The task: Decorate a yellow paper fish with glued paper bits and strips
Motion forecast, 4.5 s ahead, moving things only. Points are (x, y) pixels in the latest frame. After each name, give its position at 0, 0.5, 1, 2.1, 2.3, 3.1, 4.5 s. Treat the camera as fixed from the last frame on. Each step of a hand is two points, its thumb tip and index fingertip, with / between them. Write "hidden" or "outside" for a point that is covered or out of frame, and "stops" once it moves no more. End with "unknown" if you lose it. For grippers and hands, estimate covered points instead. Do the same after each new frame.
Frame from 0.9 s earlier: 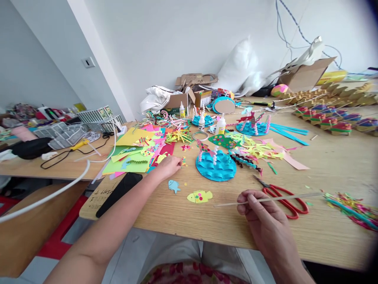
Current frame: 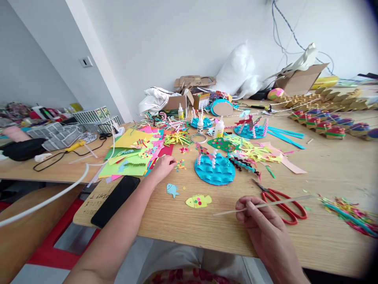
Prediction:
left hand: (175, 163)/(176, 165) (174, 165)/(176, 166) (178, 167)/(179, 169) (174, 164)/(174, 167) (169, 164)/(175, 166) (170, 156)/(170, 156) (170, 158)/(169, 156)

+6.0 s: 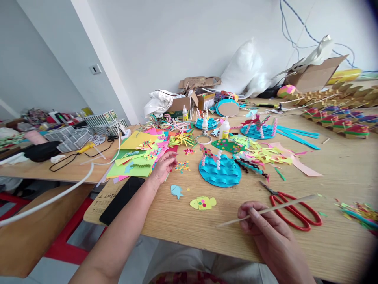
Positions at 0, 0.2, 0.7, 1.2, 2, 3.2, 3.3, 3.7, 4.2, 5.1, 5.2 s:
left hand: (176, 160)/(177, 155) (175, 160)/(177, 156) (178, 166)/(177, 164) (177, 161)/(179, 157) (179, 172)/(181, 174) (183, 170)/(183, 174) (183, 169)/(184, 173) (184, 169)/(184, 171) (198, 186)/(200, 189) (198, 191)/(199, 194) (197, 194)/(198, 197)

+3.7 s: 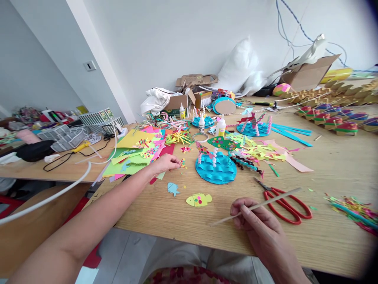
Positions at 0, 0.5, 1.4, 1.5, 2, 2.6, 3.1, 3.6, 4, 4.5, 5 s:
long wooden skewer: (255, 207) (256, 207) (258, 206) (257, 206) (257, 206) (261, 206) (237, 204) (234, 204) (234, 204) (239, 204) (233, 193)
left hand: (180, 167)/(180, 169) (194, 184)/(196, 186) (194, 188)/(195, 191) (193, 191)/(194, 194) (193, 194)/(193, 197) (191, 193)/(195, 197) (191, 193)/(195, 197) (190, 193)/(194, 194) (188, 197)/(189, 199) stops
right hand: (241, 205)/(236, 206) (241, 207)/(237, 207) (242, 207)/(237, 207) (241, 206)/(236, 206) (241, 207)/(237, 207) (231, 204)/(224, 202) (212, 200)/(206, 200) (211, 200)/(204, 200) (211, 200)/(204, 202) (215, 199)/(208, 200) (210, 193)/(204, 196)

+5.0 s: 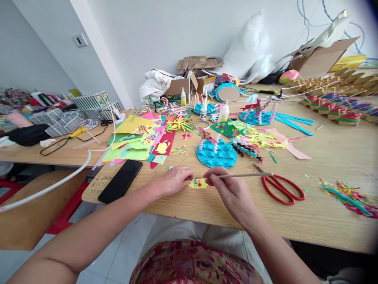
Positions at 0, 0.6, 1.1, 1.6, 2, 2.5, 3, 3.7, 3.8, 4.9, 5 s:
long wooden skewer: (234, 176) (233, 178) (235, 177) (232, 180) (234, 181) (250, 192) (272, 193) (235, 199) (229, 196) (278, 203) (274, 204)
left hand: (189, 180)/(190, 182) (189, 181)/(191, 182) (189, 180)/(191, 182) (190, 180)/(191, 183) (190, 180)/(191, 182) (191, 181)/(194, 184) (187, 177)/(192, 179) (185, 177)/(186, 179) (185, 177)/(186, 179) (175, 154)/(178, 156) (174, 151)/(178, 152)
right hand: (212, 176)/(206, 179) (212, 177)/(205, 180) (213, 177)/(206, 180) (212, 181)/(206, 185) (212, 182)/(206, 186) (222, 189)/(215, 189) (249, 188)/(244, 186) (217, 181)/(208, 181) (216, 182)/(205, 181) (258, 193)/(245, 187) (253, 192)/(241, 187)

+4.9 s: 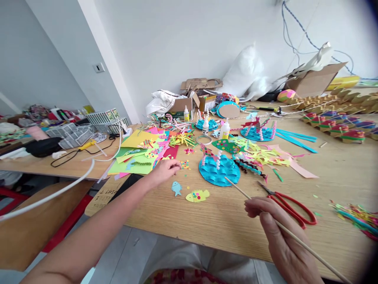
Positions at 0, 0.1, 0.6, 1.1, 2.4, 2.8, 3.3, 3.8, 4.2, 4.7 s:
long wooden skewer: (282, 226) (278, 227) (277, 234) (268, 226) (264, 222) (264, 222) (265, 224) (267, 225) stops
left hand: (178, 169)/(181, 171) (177, 167)/(181, 167) (182, 164)/(184, 166) (176, 160)/(180, 160) (178, 161)/(181, 162) (179, 160)/(180, 161) (183, 168)/(184, 169) stops
right hand: (262, 214)/(248, 207) (256, 213)/(244, 207) (251, 215)/(239, 209) (251, 216)/(239, 210) stops

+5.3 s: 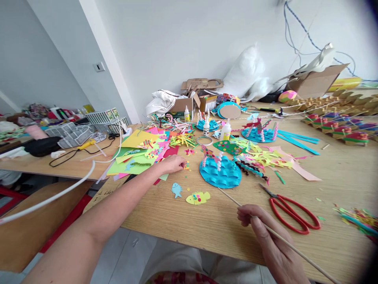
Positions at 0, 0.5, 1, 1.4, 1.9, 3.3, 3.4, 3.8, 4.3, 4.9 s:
long wooden skewer: (272, 231) (272, 231) (273, 232) (273, 233) (257, 226) (247, 218) (256, 222) (270, 234) (262, 234) (246, 226)
tiny red paper bit: hidden hidden hidden hidden hidden (219, 213) (219, 213) (220, 210) (222, 207) (224, 204)
left hand: (180, 167)/(183, 169) (181, 166)/(183, 167) (182, 166)/(183, 169) (181, 164)/(181, 164) (206, 187)/(202, 186) (208, 198)/(206, 198) (211, 204)/(211, 207) (221, 211)/(217, 213) (220, 207)/(216, 210) (221, 204)/(223, 206)
right hand: (253, 220)/(241, 216) (252, 219)/(241, 216) (252, 219)/(241, 215) (253, 219)/(242, 217) (231, 201)/(224, 197) (229, 200)/(225, 200) (236, 203)/(233, 202) (248, 212)/(243, 210) (242, 212)/(237, 212) (230, 209)/(226, 209)

